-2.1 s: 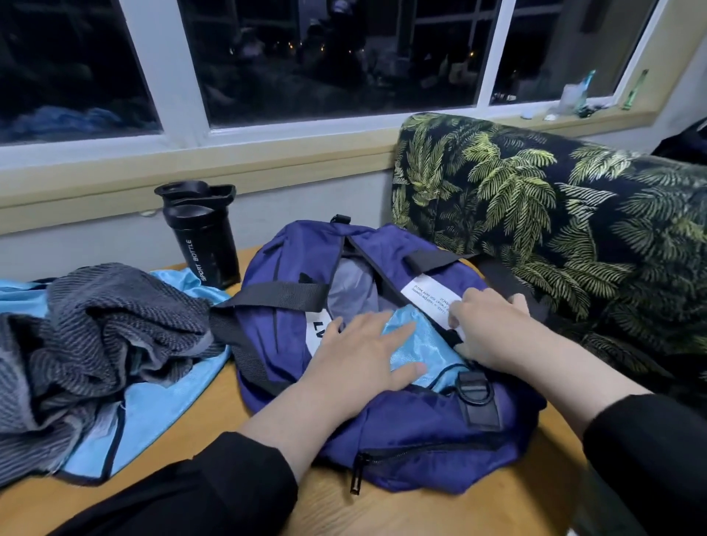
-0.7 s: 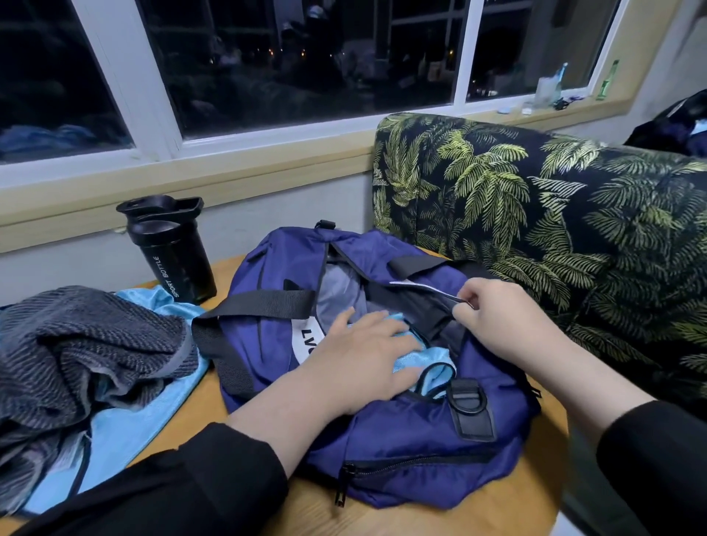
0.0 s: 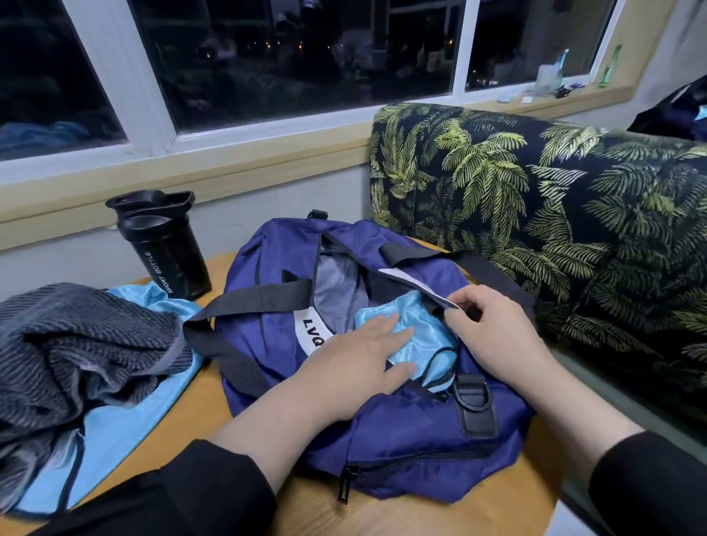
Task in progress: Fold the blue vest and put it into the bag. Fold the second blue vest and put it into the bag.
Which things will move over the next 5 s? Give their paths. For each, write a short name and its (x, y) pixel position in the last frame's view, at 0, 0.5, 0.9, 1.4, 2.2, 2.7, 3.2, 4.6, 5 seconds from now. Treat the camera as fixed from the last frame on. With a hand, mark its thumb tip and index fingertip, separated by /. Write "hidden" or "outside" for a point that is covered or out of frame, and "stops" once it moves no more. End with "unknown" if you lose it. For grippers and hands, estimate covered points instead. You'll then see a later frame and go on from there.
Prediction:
light blue vest with black trim: (414, 334) (394, 323) stops
left hand: (412, 362)/(413, 321) (413, 349)/(407, 316) (298, 325)/(303, 305) outside outside unknown
right hand: (447, 312)/(444, 313) (437, 310)/(440, 308) (404, 263)/(403, 270) outside outside outside outside outside outside

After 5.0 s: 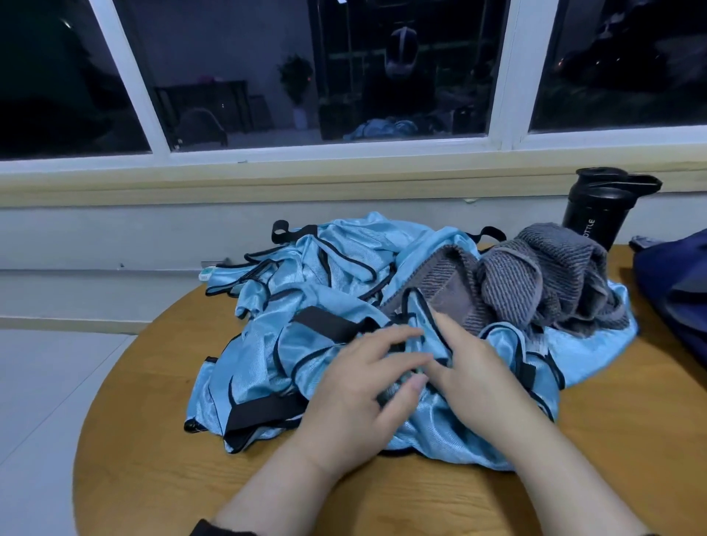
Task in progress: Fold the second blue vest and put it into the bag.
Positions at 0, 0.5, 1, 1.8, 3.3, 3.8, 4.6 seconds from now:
light blue vest with black trim: (425, 387) (458, 364) (457, 290) (516, 324) (497, 163) (467, 217) (449, 323)
left hand: (417, 367)/(425, 349) (359, 364)/(364, 353) (345, 191)/(362, 146) (414, 296)/(418, 305) outside outside outside
right hand: (416, 357)/(406, 311) (564, 299)/(553, 287) (579, 191)/(649, 83) (599, 207)/(585, 242) outside outside (521, 342)/(519, 243)

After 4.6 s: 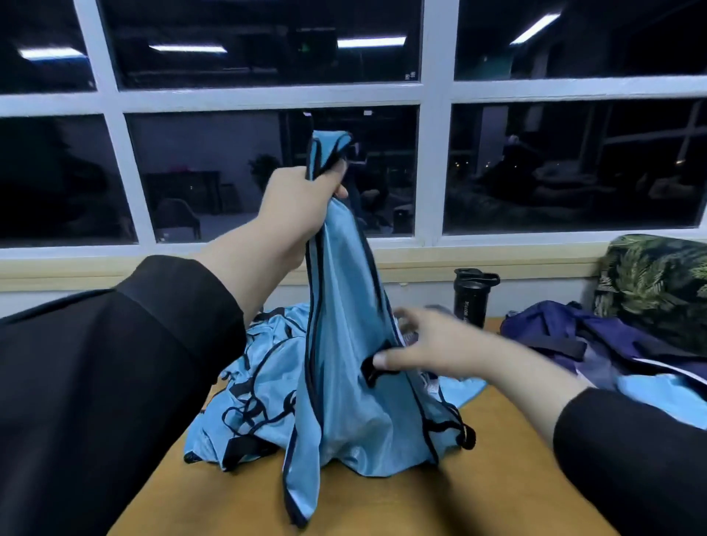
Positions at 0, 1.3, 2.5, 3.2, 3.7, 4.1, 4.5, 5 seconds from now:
light blue vest with black trim: (359, 365) (368, 317) (374, 345) (393, 355) (414, 371) (429, 345) (385, 387) (438, 375)
left hand: (345, 158)/(344, 193) (188, 160)/(179, 196) (355, 222)/(342, 236) (359, 237)/(356, 247) (376, 352)/(385, 333) (315, 287)/(310, 302) (377, 236)/(378, 239) (390, 377)/(359, 343)
right hand: (371, 361)/(385, 320) (475, 197)/(474, 208) (440, 209)/(429, 209) (404, 247)/(408, 204) (432, 232)/(425, 246) (494, 227)/(482, 233) (354, 278)/(351, 258) (430, 214)/(424, 229)

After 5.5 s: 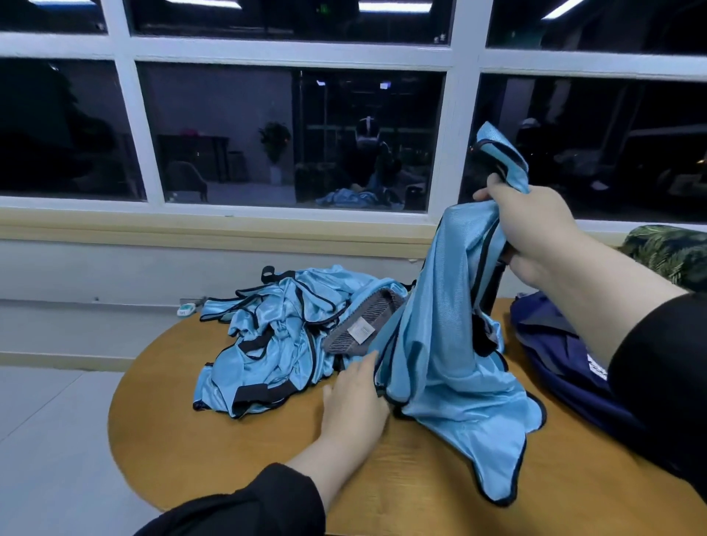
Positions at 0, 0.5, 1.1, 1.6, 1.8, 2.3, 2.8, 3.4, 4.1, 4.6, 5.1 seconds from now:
light blue vest with black trim: (458, 343) (461, 350) (395, 339) (385, 367) (389, 366) (367, 351) (384, 328) (407, 271) (401, 303) (391, 361) (384, 401)
left hand: (390, 392)/(383, 351) (315, 287)/(318, 294) (248, 135)/(264, 153) (258, 172)/(276, 183) (246, 170)/(263, 180) (224, 175)/(241, 185) (244, 113)/(263, 130) outside (311, 72)/(321, 85) (315, 208)/(314, 221) (304, 415)/(290, 433)
right hand: (488, 173)/(475, 196) (524, 173)/(512, 204) (480, 205)/(476, 192) (477, 205)/(476, 223) (484, 255)/(474, 254) (503, 287)/(496, 291) (560, 155)/(536, 148) outside (531, 93)/(524, 111) (481, 214)/(499, 239) (441, 446)/(435, 448)

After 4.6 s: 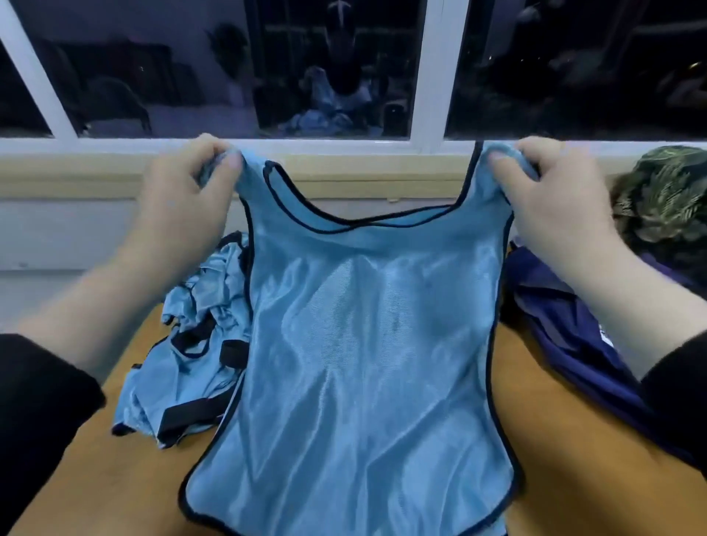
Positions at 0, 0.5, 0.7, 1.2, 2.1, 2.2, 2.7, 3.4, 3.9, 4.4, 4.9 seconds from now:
light blue vest with black trim: (365, 370) (354, 434) (356, 429) (397, 426) (392, 441) (392, 441) (390, 436) (387, 423) (407, 440) (403, 410) (407, 418)
left hand: (233, 153)/(238, 174) (242, 470)/(236, 469) (295, 443)/(305, 420) (373, 424)/(366, 405) (291, 455)/(291, 444) outside/(285, 509) outside/(285, 513) (270, 535)/(258, 512) (281, 446)/(274, 453) (377, 437)/(380, 411) (391, 454)/(396, 405)
right hand: (494, 153)/(517, 191) (432, 517)/(423, 483) (435, 413)/(424, 383) (450, 401)/(451, 387) (454, 406)/(455, 421) (484, 454)/(498, 468) outside/(495, 512) (500, 510)/(494, 489) (531, 442)/(530, 439) (421, 412)/(417, 398) (434, 419)/(431, 366)

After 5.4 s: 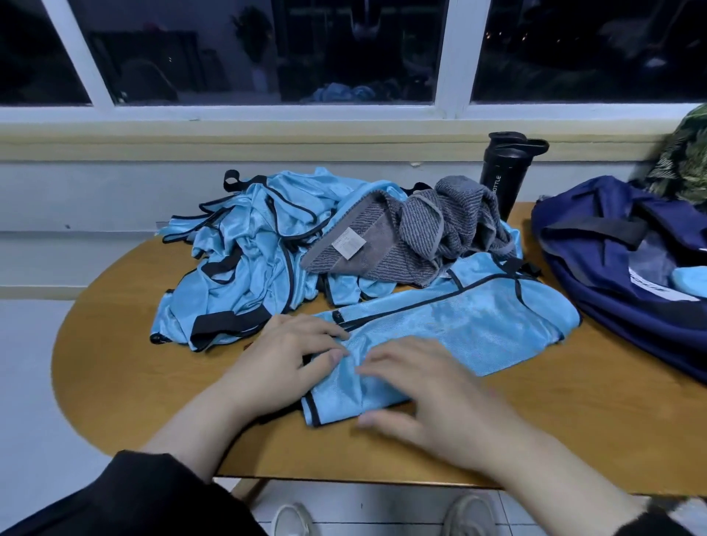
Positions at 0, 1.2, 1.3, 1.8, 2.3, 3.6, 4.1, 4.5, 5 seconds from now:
light blue vest with black trim: (442, 329) (464, 329) (475, 326) (474, 350) (466, 374) (480, 377) (449, 399) (429, 343) (411, 356)
left hand: (339, 349)/(349, 356) (437, 286)/(428, 280) (473, 269)/(469, 256) (462, 318)/(454, 271) (429, 283)/(428, 284) (458, 301)/(435, 302) (438, 333)/(431, 308) (413, 282)/(413, 250) (366, 394)/(380, 342)
right hand: (357, 418)/(356, 373) (517, 303)/(498, 328) (545, 277)/(537, 313) (512, 327)/(537, 294) (507, 315)/(521, 321) (500, 310)/(511, 308) (481, 342)/(482, 317) (479, 282)/(477, 281) (459, 418)/(443, 372)

